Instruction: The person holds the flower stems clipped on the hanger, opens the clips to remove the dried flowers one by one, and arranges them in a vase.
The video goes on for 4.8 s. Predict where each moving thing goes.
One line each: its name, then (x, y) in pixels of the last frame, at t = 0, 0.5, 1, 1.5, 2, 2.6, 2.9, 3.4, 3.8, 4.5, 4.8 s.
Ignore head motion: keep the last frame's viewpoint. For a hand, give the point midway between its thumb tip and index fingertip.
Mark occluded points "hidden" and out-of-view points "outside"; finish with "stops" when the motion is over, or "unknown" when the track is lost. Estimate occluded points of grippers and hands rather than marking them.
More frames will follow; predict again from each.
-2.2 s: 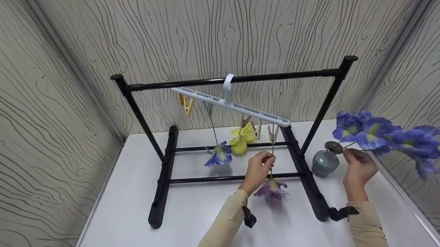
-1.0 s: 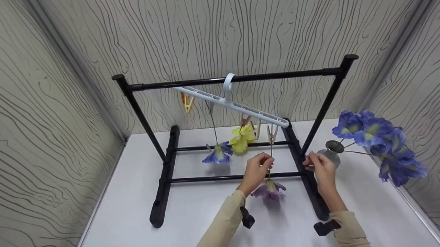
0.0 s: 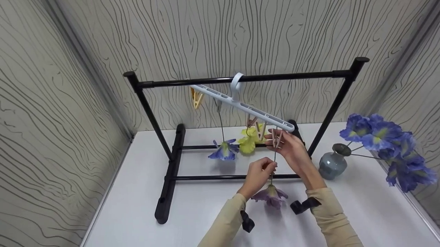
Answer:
purple flower: (271, 194) (270, 197) (252, 196) (205, 179) (200, 159) (207, 147) (213, 144) (252, 108) (298, 92) (384, 88) (405, 98)
blue flower: (223, 150) (223, 150) (223, 150) (223, 150) (223, 150) (223, 150) (223, 150) (223, 150) (238, 162) (239, 169) (236, 171)
left hand: (282, 171) (282, 172) (267, 173) (248, 171) (242, 167) (244, 169) (254, 178) (230, 159) (229, 150) stops
right hand: (281, 137) (283, 136) (288, 130) (302, 134) (259, 170) (256, 184) (264, 179) (279, 169) (293, 160) (334, 144) (349, 146)

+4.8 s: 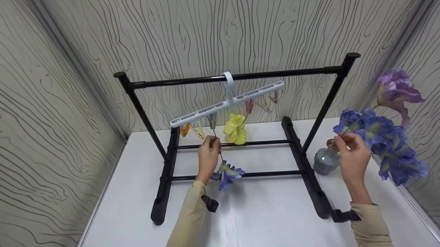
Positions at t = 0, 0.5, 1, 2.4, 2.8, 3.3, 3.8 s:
purple flower: (396, 93) (428, 126) (424, 140) (385, 161) (380, 161) stops
blue flower: (228, 174) (223, 177) (222, 176) (219, 178) (221, 179) (212, 185) (206, 190)
left hand: (225, 146) (223, 147) (222, 147) (222, 148) (224, 150) (225, 157) (226, 159)
right hand: (342, 141) (361, 142) (372, 145) (338, 159) (300, 167) (260, 147) (232, 123)

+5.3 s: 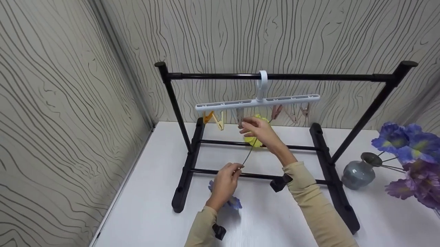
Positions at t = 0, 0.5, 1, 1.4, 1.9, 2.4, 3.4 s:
blue flower: (230, 199) (204, 171) (212, 157) (223, 158) (252, 147) (284, 142) hidden
left hand: (247, 175) (241, 169) (249, 174) (260, 173) (259, 163) (254, 160) unknown
right hand: (248, 129) (260, 164) (267, 181) (275, 181) (303, 180) (332, 183) unknown

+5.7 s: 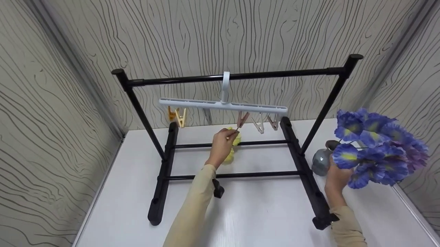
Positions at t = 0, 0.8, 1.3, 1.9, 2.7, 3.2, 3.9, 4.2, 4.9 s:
yellow flower: hidden (232, 160) (238, 163) (242, 164) (243, 164) (235, 160) (195, 150) (192, 151) (226, 120)

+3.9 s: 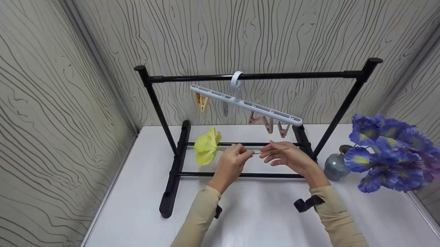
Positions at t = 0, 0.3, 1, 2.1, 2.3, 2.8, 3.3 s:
yellow flower: (208, 147) (205, 148) (239, 120) (324, 82) (346, 92) (410, 135) hidden
left hand: (258, 160) (259, 167) (262, 171) (242, 207) (239, 212) (236, 212) (235, 212)
right hand: (269, 153) (269, 172) (277, 185) (321, 140) (328, 138) (350, 140) (368, 143)

